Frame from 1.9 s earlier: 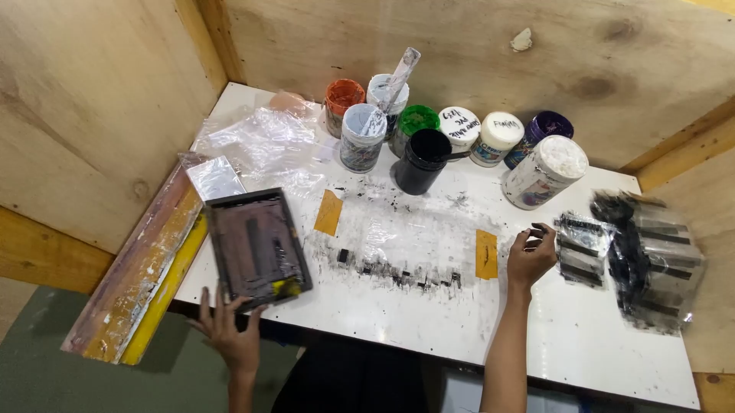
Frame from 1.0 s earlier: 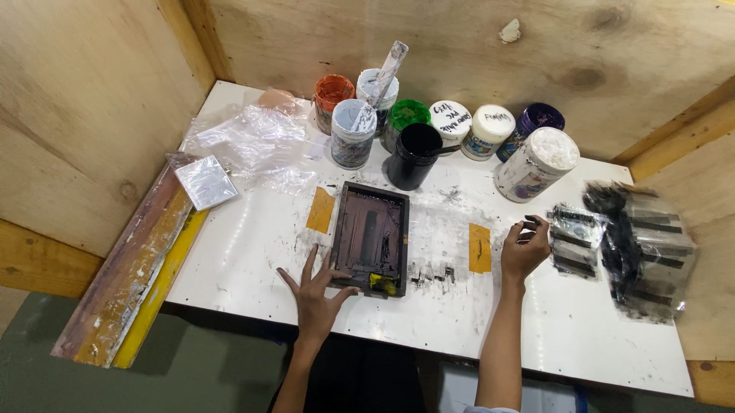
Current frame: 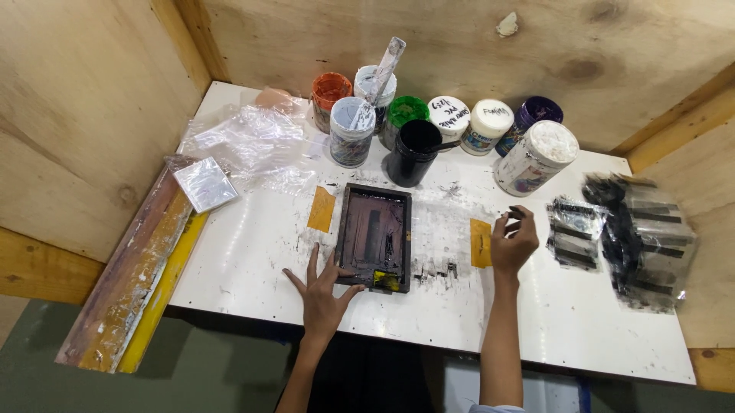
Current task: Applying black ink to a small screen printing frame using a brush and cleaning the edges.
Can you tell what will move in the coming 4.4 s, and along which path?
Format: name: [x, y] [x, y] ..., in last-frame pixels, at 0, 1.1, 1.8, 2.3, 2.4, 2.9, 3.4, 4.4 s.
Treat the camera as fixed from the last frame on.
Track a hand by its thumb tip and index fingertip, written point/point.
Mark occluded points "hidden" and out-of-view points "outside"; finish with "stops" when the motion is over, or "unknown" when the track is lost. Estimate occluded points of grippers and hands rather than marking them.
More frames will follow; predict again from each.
long black ink stick: [449, 145] [472, 142] [503, 146] stops
right hand: [507, 215]/[512, 209] [513, 135]/[521, 131] [554, 141]/[565, 140] [556, 139]/[564, 139] [551, 139]/[563, 139] [553, 141]/[561, 140] [551, 141]/[564, 137] [556, 142]/[565, 135]

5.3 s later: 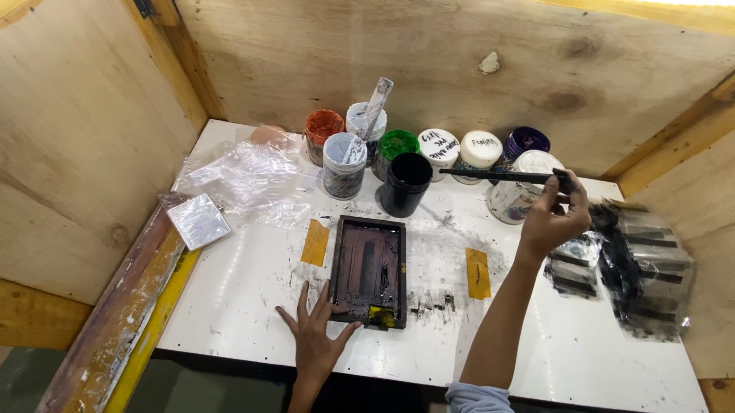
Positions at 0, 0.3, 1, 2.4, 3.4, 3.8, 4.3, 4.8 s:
long black ink stick: [501, 176] [471, 183] [411, 211] [407, 211] [407, 212] [410, 211] [408, 212] [440, 188]
right hand: [556, 177]/[566, 171] [525, 174]/[527, 173] [440, 183]/[443, 175] [435, 185]/[438, 175] [433, 186]/[436, 176] [443, 184]/[445, 175] [437, 186]/[438, 177] [489, 176]/[491, 170]

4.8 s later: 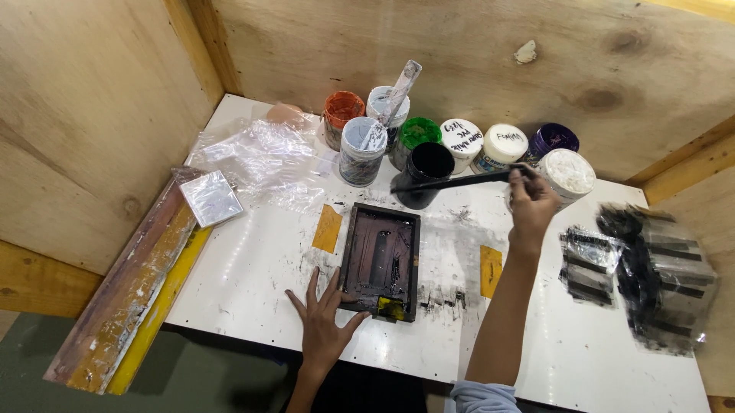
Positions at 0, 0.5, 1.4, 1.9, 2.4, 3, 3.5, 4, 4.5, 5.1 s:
small yellow squeegee: [390, 306] [390, 306] [390, 306] [390, 307] [391, 241] [385, 228] [381, 231] [381, 233] [377, 246] [373, 271]
long black ink stick: [459, 181] [486, 162] [458, 170] stops
right hand: [514, 172]/[517, 166] [527, 165]/[540, 159] [428, 261]/[436, 243] [395, 321]/[393, 302] [400, 248]/[399, 234] [395, 239]/[391, 226] [400, 241]/[389, 233] [393, 243]/[386, 237] [391, 255]/[383, 248] [385, 291]/[377, 271]

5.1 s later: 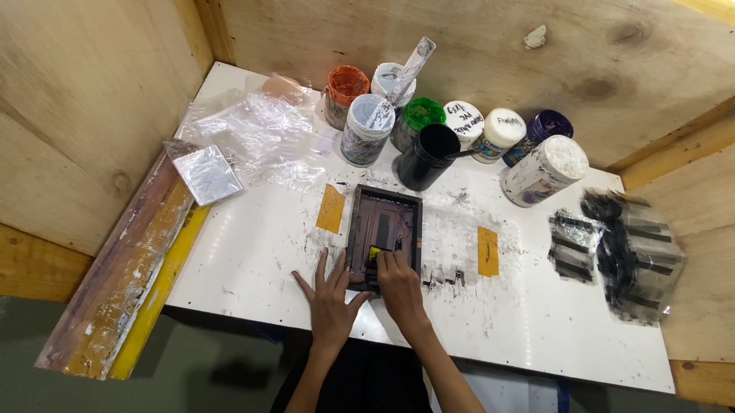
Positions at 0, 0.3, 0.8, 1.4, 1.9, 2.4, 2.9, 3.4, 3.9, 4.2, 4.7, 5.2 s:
small yellow squeegee: [377, 252] [375, 260] [374, 271] [392, 207] [387, 198] [383, 205] [379, 229] [376, 255] [372, 271] [379, 257] [442, 216] [434, 223]
right hand: [387, 271]/[381, 252] [385, 277]/[380, 259] [388, 290]/[379, 271] [403, 207]/[405, 201] [402, 203]/[396, 197] [400, 221]/[391, 207] [392, 243]/[385, 228] [387, 271]/[380, 257] [385, 286]/[377, 273] [389, 261]/[385, 255] [448, 223]/[443, 215] [440, 227]/[436, 222]

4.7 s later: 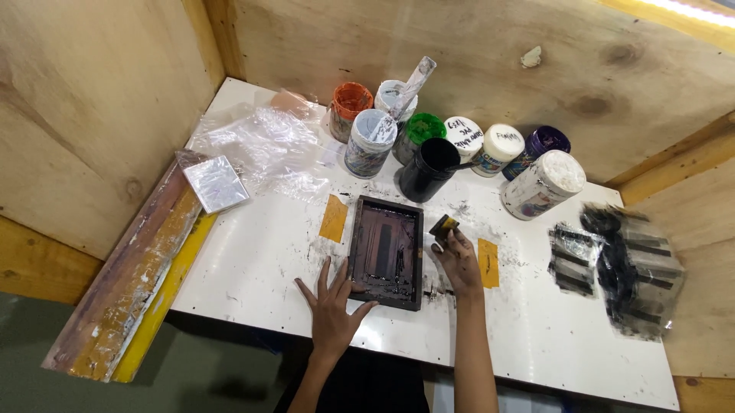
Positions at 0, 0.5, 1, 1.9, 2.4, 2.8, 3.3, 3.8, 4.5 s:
small black screen printing frame: [386, 251] [384, 252] [383, 249] [406, 248] [416, 247] stops
small yellow squeegee: [443, 227] [436, 233] [434, 234] [474, 241] [463, 236] [458, 235] [454, 227] [413, 222] [407, 230]
left hand: [378, 302]/[361, 287] [372, 302]/[358, 288] [367, 299]/[341, 259] [392, 301]/[363, 259] [405, 299]/[377, 257] [406, 301]/[379, 259] [406, 301]/[390, 291] stops
right hand: [449, 233]/[444, 226] [441, 238]/[438, 232] [441, 238]/[435, 230] [479, 242]/[476, 236] [470, 242]/[464, 229] [463, 241]/[463, 229] [458, 233]/[454, 225] [428, 228]/[418, 215] [425, 242]/[413, 231]

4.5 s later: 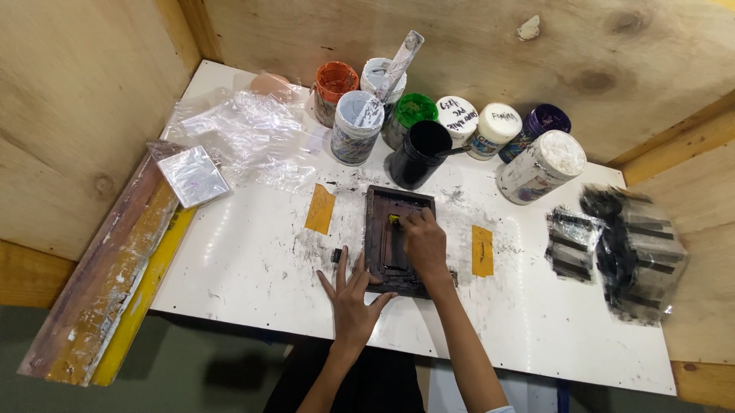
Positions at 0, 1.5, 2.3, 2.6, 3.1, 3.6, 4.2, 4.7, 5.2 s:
small black screen printing frame: [402, 242] [400, 245] [402, 246] [401, 247] [398, 247] [400, 247] [402, 246] [389, 234] [389, 243]
small yellow squeegee: [395, 219] [390, 274] [402, 206] [400, 210] [395, 226] [392, 251] [449, 225] [458, 225] [495, 232]
left hand: [397, 293]/[377, 289] [389, 300]/[376, 288] [396, 298]/[376, 289] [395, 298]/[376, 288] [392, 298]/[375, 282] [391, 298]/[372, 283] [389, 296]/[357, 257] [365, 286]/[355, 279] [372, 304]/[356, 292]
right hand: [415, 231]/[402, 220] [409, 285]/[397, 271] [418, 214]/[406, 200] [416, 223]/[403, 212] [414, 240]/[400, 226] [407, 263]/[398, 250] [453, 231]/[448, 229] [461, 232]/[463, 230] [502, 240]/[495, 237]

